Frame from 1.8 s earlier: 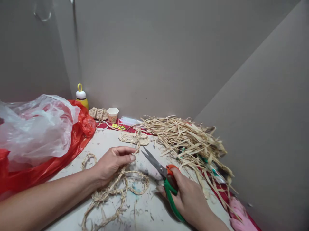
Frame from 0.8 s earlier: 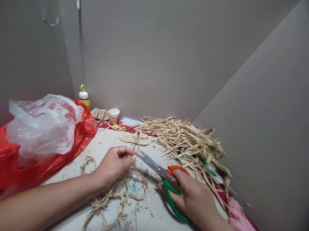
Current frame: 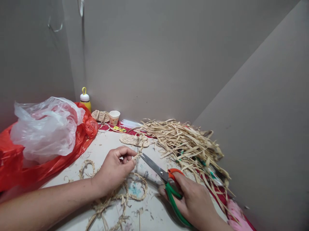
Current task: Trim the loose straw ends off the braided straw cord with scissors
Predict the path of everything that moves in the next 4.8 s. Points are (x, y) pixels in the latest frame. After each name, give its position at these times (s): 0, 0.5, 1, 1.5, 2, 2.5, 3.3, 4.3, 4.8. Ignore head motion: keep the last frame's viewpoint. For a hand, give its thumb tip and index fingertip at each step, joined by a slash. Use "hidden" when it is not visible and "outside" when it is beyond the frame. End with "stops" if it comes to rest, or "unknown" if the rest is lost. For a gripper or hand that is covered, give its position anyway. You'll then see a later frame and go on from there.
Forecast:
green and orange handled scissors: (166, 177) (168, 175) (168, 177) (169, 178) (168, 178) (170, 172) (170, 174) (163, 135) (178, 127)
left hand: (136, 162)/(138, 159) (138, 164)/(140, 162) (139, 166)/(141, 162) (139, 164)/(140, 161) (140, 163)/(140, 159) (143, 160)/(144, 154) (143, 163)/(143, 154) (143, 159)/(142, 154) (143, 159)/(143, 159)
right hand: (165, 187)/(172, 185) (169, 185)/(176, 182) (170, 187)/(178, 187) (173, 185)/(182, 190) (169, 187)/(178, 190) (170, 181)/(177, 177) (171, 180)/(179, 179) (145, 149)/(153, 146) (156, 137)/(163, 134)

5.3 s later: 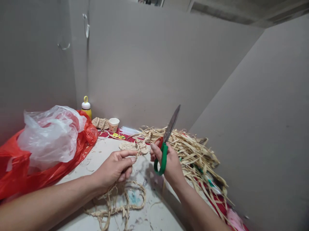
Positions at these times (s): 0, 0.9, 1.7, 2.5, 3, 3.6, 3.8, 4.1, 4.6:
green and orange handled scissors: (164, 141) (149, 145) (147, 147) (147, 148) (147, 147) (146, 148) (147, 147) (147, 148) (144, 148)
braided straw cord: (119, 196) (114, 190) (116, 188) stops
left hand: (137, 158)/(139, 153) (123, 142)/(124, 136) (124, 143)/(124, 138) (123, 141)/(122, 136) (127, 148)/(127, 143) (123, 145)/(123, 141) (122, 144)/(121, 141) (122, 144)/(121, 141) (119, 147)/(121, 144)
right hand: (151, 146)/(154, 148) (150, 150)/(157, 145) (147, 153)/(154, 152) (148, 153)/(152, 147) (149, 152)/(154, 148) (148, 153)/(152, 147) stops

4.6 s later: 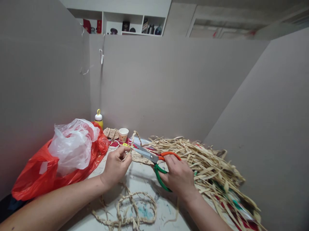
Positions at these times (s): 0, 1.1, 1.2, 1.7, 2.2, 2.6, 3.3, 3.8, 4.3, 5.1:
green and orange handled scissors: (154, 158) (155, 160) (155, 160) (153, 160) (152, 161) (152, 161) (171, 154) (170, 154) (153, 160) (151, 160)
braided straw cord: (127, 196) (122, 193) (123, 191) (129, 188) (131, 192) (130, 192) (137, 204) (142, 205) (125, 194) (125, 193)
left hand: (130, 156)/(131, 154) (130, 144)/(131, 144) (131, 143)/(132, 146) (132, 145)/(134, 145) (135, 151)/(138, 144) (135, 151)/(138, 143) (151, 171)/(152, 173) (153, 176)/(151, 185) (136, 151)/(138, 153) (135, 150)/(135, 158)
right hand: (157, 165)/(162, 159) (154, 166)/(160, 165) (153, 167)/(160, 165) (152, 168)/(157, 162) (151, 167)/(159, 166) (152, 167)/(160, 169) (156, 161)/(156, 161) (155, 162)/(157, 163) (151, 168)/(158, 165) (152, 168)/(158, 166)

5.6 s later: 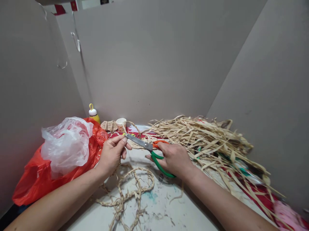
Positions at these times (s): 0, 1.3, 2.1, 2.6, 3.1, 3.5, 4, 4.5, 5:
green and orange handled scissors: (150, 147) (170, 131) (223, 115) (184, 125) (154, 132) (150, 131) (159, 157) (158, 160) (158, 160)
braided straw cord: (123, 185) (138, 189) (147, 191) (130, 196) (127, 198) (128, 198) (125, 196) stops
left hand: (128, 138)/(130, 146) (143, 153)/(147, 156) (154, 172)/(156, 180) (143, 161)/(146, 163) (145, 165)/(150, 166) (139, 158)/(143, 152) (134, 153)/(135, 151) (135, 152)/(136, 151) (137, 154)/(137, 150)
right hand: (151, 154)/(160, 152) (156, 141)/(161, 138) (190, 120)/(196, 121) (168, 133)/(175, 135) (143, 145)/(151, 140) (140, 141)/(147, 139) (159, 169)/(162, 160) (162, 168)/(164, 160) (161, 169)/(165, 163)

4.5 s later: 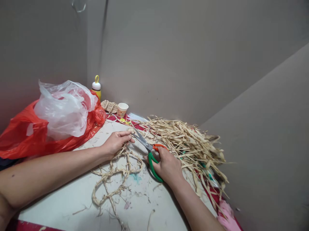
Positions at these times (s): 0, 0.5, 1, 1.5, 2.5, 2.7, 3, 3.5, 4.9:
green and orange handled scissors: (150, 149) (150, 149) (149, 151) (157, 148) (152, 151) stops
left hand: (135, 137)/(135, 136) (135, 139)/(134, 136) (134, 140)/(134, 136) (130, 140)/(130, 135) (132, 132)/(134, 128) (133, 133)/(135, 127) (134, 136)/(137, 130) (135, 138)/(139, 131) (135, 135)/(136, 129)
right hand: (151, 157)/(154, 150) (150, 157)/(154, 153) (147, 158)/(154, 157) (153, 153)/(158, 156) (151, 160)/(154, 154) stops

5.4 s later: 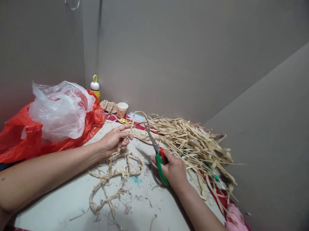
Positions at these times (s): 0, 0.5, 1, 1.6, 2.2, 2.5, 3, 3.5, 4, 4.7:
green and orange handled scissors: (157, 150) (168, 149) (171, 151) (169, 151) (182, 147) (177, 152) (194, 149) (183, 147) (191, 143) (156, 151)
braided straw cord: (114, 173) (117, 174) (119, 179) (120, 179) (123, 175) (124, 174) (125, 174) (124, 176) (129, 181) (122, 175)
left hand: (131, 135)/(133, 127) (138, 145)/(144, 137) (149, 159)/(153, 151) (147, 158)/(144, 156) (148, 157)/(144, 159) (147, 156)/(144, 159) (146, 154)/(143, 156) (149, 158)/(148, 167) (152, 162)/(147, 163) (136, 139)/(138, 136)
right hand: (153, 156)/(157, 156) (155, 154)/(158, 154) (149, 162)/(156, 158) (149, 161)/(154, 158) (161, 152)/(168, 152) (160, 155)/(165, 153) (173, 149)/(179, 150) (160, 153)/(166, 152) (169, 148)/(174, 148) (157, 161)/(160, 155)

